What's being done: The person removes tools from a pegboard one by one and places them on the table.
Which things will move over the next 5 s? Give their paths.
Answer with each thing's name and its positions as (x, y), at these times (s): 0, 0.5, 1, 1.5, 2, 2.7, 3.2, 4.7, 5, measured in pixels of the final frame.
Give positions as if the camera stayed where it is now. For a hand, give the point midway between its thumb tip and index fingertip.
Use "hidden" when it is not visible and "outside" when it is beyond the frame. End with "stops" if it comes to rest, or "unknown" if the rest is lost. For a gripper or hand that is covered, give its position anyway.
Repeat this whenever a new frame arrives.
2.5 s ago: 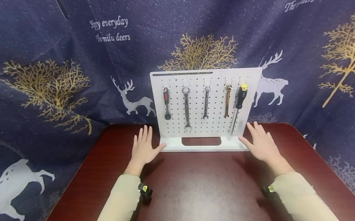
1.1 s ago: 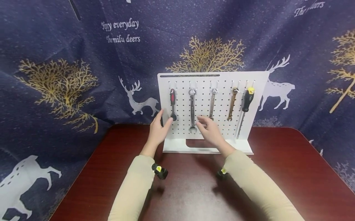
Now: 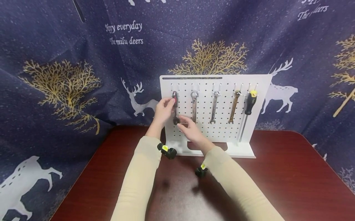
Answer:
ratchet wrench with red and black handle: (175, 108) (176, 111) (178, 112) (179, 114) (177, 115) (178, 128) (179, 138) (175, 160) (174, 165)
left hand: (172, 98) (175, 100) (178, 101) (179, 102) (177, 103) (178, 115) (179, 126) (175, 147) (174, 151)
right hand: (177, 120) (176, 123) (178, 125) (180, 126) (178, 128) (178, 141) (178, 152) (176, 172) (176, 176)

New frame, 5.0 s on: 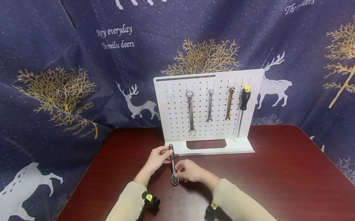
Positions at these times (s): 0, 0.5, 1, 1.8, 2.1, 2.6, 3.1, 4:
ratchet wrench with red and black handle: (172, 164) (173, 170) (174, 172) (174, 173) (175, 175) stops
left hand: (172, 151) (172, 156) (172, 159) (173, 160) (174, 162) (174, 164) (172, 162) (172, 152)
right hand: (174, 175) (175, 180) (174, 177) (175, 172) (175, 170) (177, 167) (178, 165) (186, 155)

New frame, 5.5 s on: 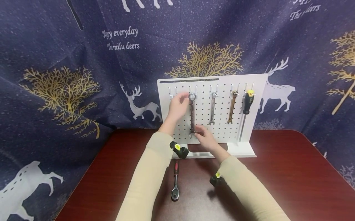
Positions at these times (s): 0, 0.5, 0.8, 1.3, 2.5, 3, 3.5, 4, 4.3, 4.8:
large silver combination wrench: (192, 115) (190, 118) (192, 120) (193, 122) (193, 136) (192, 150) (191, 157) (190, 165) (189, 170) (187, 179)
left hand: (187, 95) (191, 95) (191, 97) (191, 97) (191, 110) (191, 123) (190, 129) (189, 135) (188, 139) (187, 149)
right hand: (194, 130) (190, 136) (190, 139) (191, 141) (193, 158) (192, 171) (191, 179) (190, 187) (189, 183) (187, 175)

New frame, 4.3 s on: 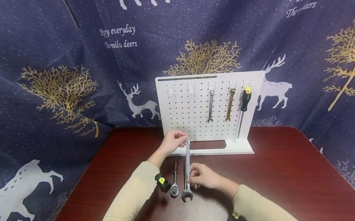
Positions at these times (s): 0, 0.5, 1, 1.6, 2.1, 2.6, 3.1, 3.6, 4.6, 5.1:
large silver combination wrench: (187, 168) (186, 176) (184, 185) stops
left hand: (187, 137) (186, 146) (184, 155) (182, 155) (182, 158) (183, 157) (181, 152) (180, 153) (186, 133) (199, 117)
right hand: (187, 180) (186, 172) (189, 160) (187, 159) (185, 158) (187, 157) (192, 154) (191, 151) (204, 137) (214, 124)

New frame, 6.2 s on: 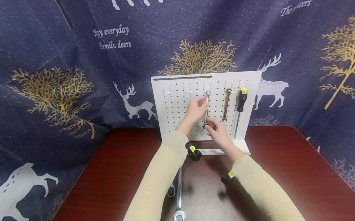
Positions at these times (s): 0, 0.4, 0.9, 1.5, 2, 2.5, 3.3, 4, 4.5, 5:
small silver combination wrench: (206, 110) (207, 112) (208, 113) (205, 121) (202, 130) (198, 139) (195, 155) (192, 166) (191, 172) (191, 177)
left hand: (207, 99) (208, 99) (209, 99) (206, 102) (203, 111) (199, 121) (196, 137) (192, 146) (190, 152) (188, 158)
right hand: (205, 122) (205, 126) (205, 127) (203, 135) (200, 143) (198, 147) (194, 157) (191, 164) stops

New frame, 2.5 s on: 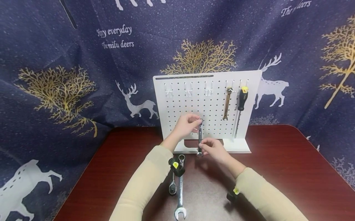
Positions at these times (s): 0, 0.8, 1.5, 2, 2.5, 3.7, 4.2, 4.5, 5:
small silver combination wrench: (200, 138) (197, 154) (193, 164) (192, 170) (192, 175) stops
left hand: (201, 120) (197, 136) (193, 144) (191, 151) (189, 156) (188, 159) (189, 156) (189, 151) (196, 142)
right hand: (200, 146) (196, 155) (192, 162) (192, 164) (194, 163) (192, 162) (195, 159) (198, 155) (208, 146)

